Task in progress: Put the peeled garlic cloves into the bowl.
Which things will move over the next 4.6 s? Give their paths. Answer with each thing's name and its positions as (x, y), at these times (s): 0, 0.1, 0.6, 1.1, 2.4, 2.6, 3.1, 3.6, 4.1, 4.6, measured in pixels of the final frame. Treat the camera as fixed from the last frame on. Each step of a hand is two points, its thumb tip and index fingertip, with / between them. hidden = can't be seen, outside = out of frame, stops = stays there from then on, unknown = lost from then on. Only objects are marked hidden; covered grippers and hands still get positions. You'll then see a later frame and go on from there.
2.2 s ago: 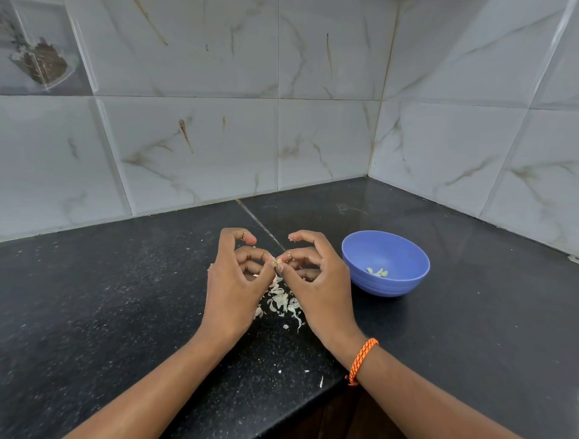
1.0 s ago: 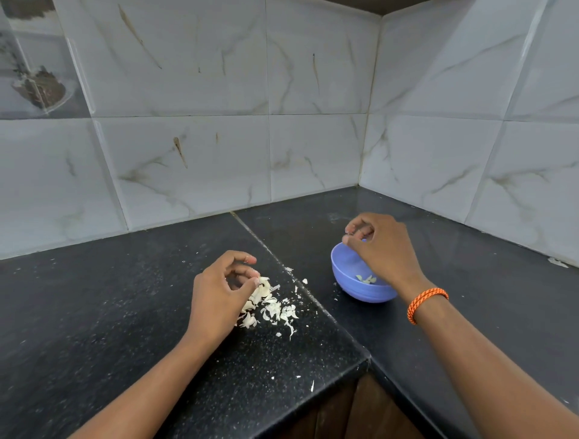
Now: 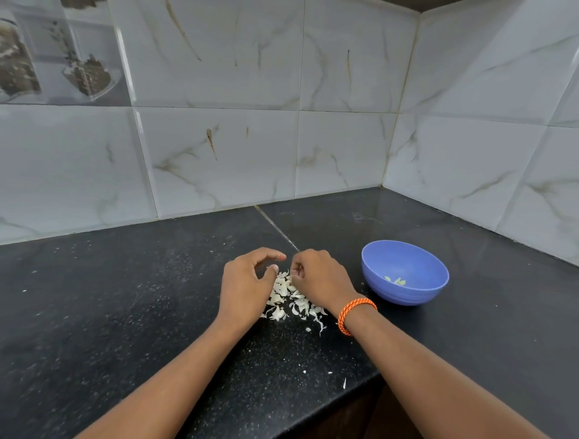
small garlic clove: hidden hidden (299, 279) (300, 270) (301, 269) (300, 273) (304, 273) (309, 272) (313, 271) (306, 276)
left hand: (273, 266)/(284, 255) (273, 265)/(285, 255) (299, 273)/(301, 269) (299, 273)/(301, 267) (299, 273)/(300, 265) (299, 276)/(297, 272) (293, 271)/(296, 270) (286, 264)/(292, 247) (308, 282)/(304, 272) (303, 276)/(305, 274)
right hand: (299, 269)/(295, 277) (298, 268)/(294, 273) (301, 279)/(301, 259) (317, 264)/(311, 261) (313, 266)/(307, 259) (306, 274)/(301, 266) (321, 279)/(312, 282) (318, 281)/(307, 286) (314, 266)/(308, 269) (316, 276)/(307, 244)

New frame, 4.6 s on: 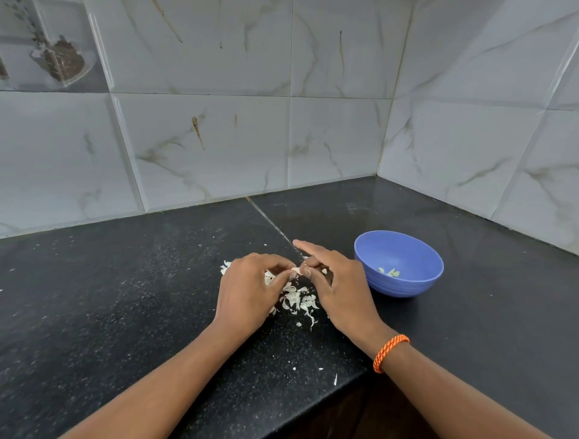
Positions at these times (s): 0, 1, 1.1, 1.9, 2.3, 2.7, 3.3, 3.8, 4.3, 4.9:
small garlic clove: (297, 270) (297, 270) (297, 271) (300, 270) (299, 269) (297, 268) (293, 266) (293, 262) (288, 259) (292, 264)
left hand: (294, 270)/(295, 267) (295, 272)/(293, 272) (295, 273)/(294, 272) (297, 270)/(300, 271) (294, 270)/(305, 277) (293, 267)/(305, 269) (289, 264)/(296, 269) (288, 263)/(291, 259) (284, 262)/(283, 249) (291, 263)/(290, 260)
right hand: (307, 269)/(297, 236) (300, 270)/(298, 271) (300, 271)/(298, 272) (299, 274)/(305, 286) (295, 271)/(299, 283) (305, 264)/(312, 277) (293, 272)/(299, 282) (302, 261)/(298, 266) (299, 264)/(292, 256) (303, 264)/(299, 265)

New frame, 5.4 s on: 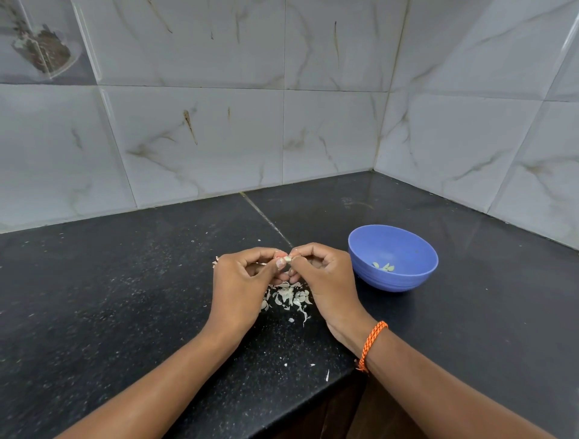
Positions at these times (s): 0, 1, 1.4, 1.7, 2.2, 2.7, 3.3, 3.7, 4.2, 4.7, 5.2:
small garlic clove: (287, 259) (288, 258) (287, 259) (288, 259) (288, 258) (284, 258) (279, 252) (281, 257) (275, 262) (278, 261) (286, 259)
left hand: (282, 259)/(286, 256) (288, 261)/(291, 257) (285, 260)/(290, 253) (286, 258)/(290, 262) (285, 256)/(286, 258) (284, 257)/(279, 255) (274, 252)/(273, 242) (283, 258)/(271, 243) (278, 260)/(261, 238) (279, 261)/(267, 239) (278, 260)/(278, 249)
right hand: (292, 260)/(287, 261) (293, 258)/(294, 261) (290, 260)/(290, 262) (292, 259)/(292, 261) (295, 257)/(292, 259) (292, 259)/(289, 260) (292, 255)/(283, 248) (299, 250)/(286, 243) (281, 259)/(281, 254) (282, 262)/(283, 251) (281, 262)/(283, 242)

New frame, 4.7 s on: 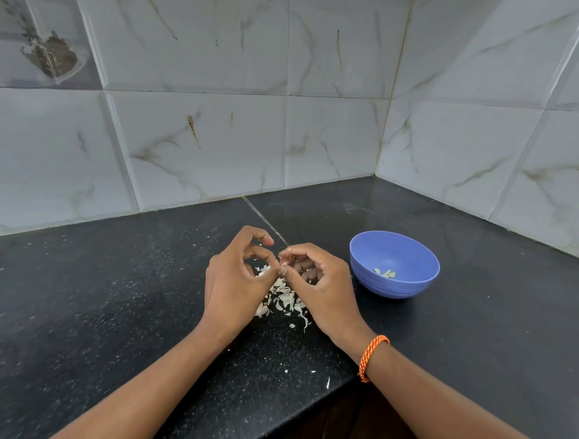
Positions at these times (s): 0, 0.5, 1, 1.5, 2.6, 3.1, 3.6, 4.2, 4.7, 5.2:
small garlic clove: (280, 266) (287, 265) (294, 259) (289, 263) (289, 263) (287, 269) (287, 268) (282, 267) (323, 235) hidden
left hand: (280, 267)/(269, 245) (279, 266)/(279, 255) (279, 270)/(281, 272) (269, 265)/(278, 261) (244, 248)/(253, 239) (252, 255)/(251, 243) (287, 276)/(289, 263) (279, 265)/(284, 267) (264, 256)/(280, 237) (268, 266)/(278, 261)
right hand: (283, 267)/(284, 257) (282, 268)/(285, 248) (296, 264)/(293, 242) (291, 266)/(287, 247) (293, 265)/(287, 253) (291, 269)/(285, 247) (292, 267)/(290, 243) (286, 270)/(278, 246) (330, 233)/(315, 210) (374, 230)/(352, 226)

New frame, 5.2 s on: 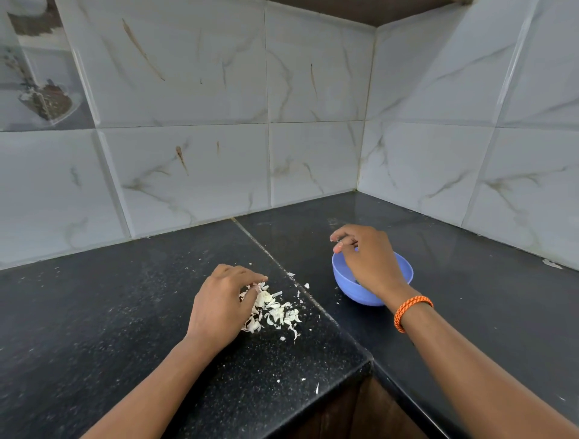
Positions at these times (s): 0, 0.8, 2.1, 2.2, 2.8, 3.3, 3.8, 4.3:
small garlic clove: hidden hidden (275, 284) (271, 281) (273, 279) (287, 280) hidden hidden
left hand: (257, 284)/(266, 278) (245, 291)/(252, 294) (273, 282)/(271, 287) (270, 279)/(270, 284) (268, 281)/(269, 282) (263, 283)/(266, 283) (266, 287)/(272, 280) (263, 286)/(270, 279)
right hand: (352, 244)/(332, 241) (263, 293)/(265, 295) (279, 285)/(274, 278) (277, 284)/(272, 276) (278, 275)/(271, 268) (292, 275)/(286, 278) (292, 285)/(287, 289) (298, 262)/(290, 268)

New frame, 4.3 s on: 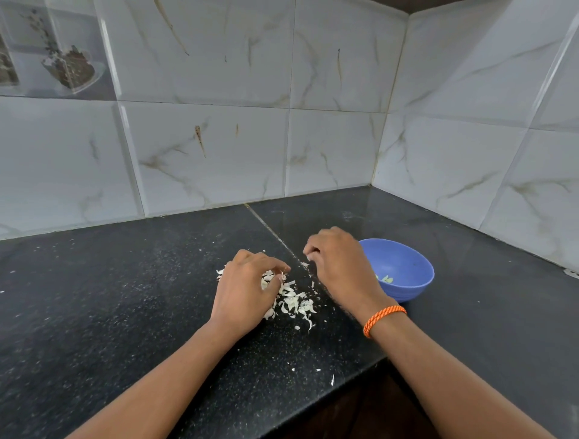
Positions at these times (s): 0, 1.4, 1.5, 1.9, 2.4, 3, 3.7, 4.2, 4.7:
small garlic clove: hidden (293, 281) (293, 282) (297, 283) (299, 284) (299, 282) (291, 268) (293, 273) (301, 279)
left hand: (280, 273)/(288, 267) (289, 277)/(290, 277) (292, 277)/(290, 279) (294, 283)/(296, 283) (295, 283)/(299, 285) (296, 280)/(301, 284) (287, 267)/(291, 267) (293, 274)/(293, 271) (293, 277)/(299, 274)
right hand: (317, 252)/(309, 258) (301, 281)/(294, 275) (301, 281)/(294, 276) (299, 281)/(297, 280) (300, 283)/(302, 293) (301, 280)/(306, 294) (319, 268)/(302, 257) (298, 277)/(298, 271) (306, 281)/(309, 281)

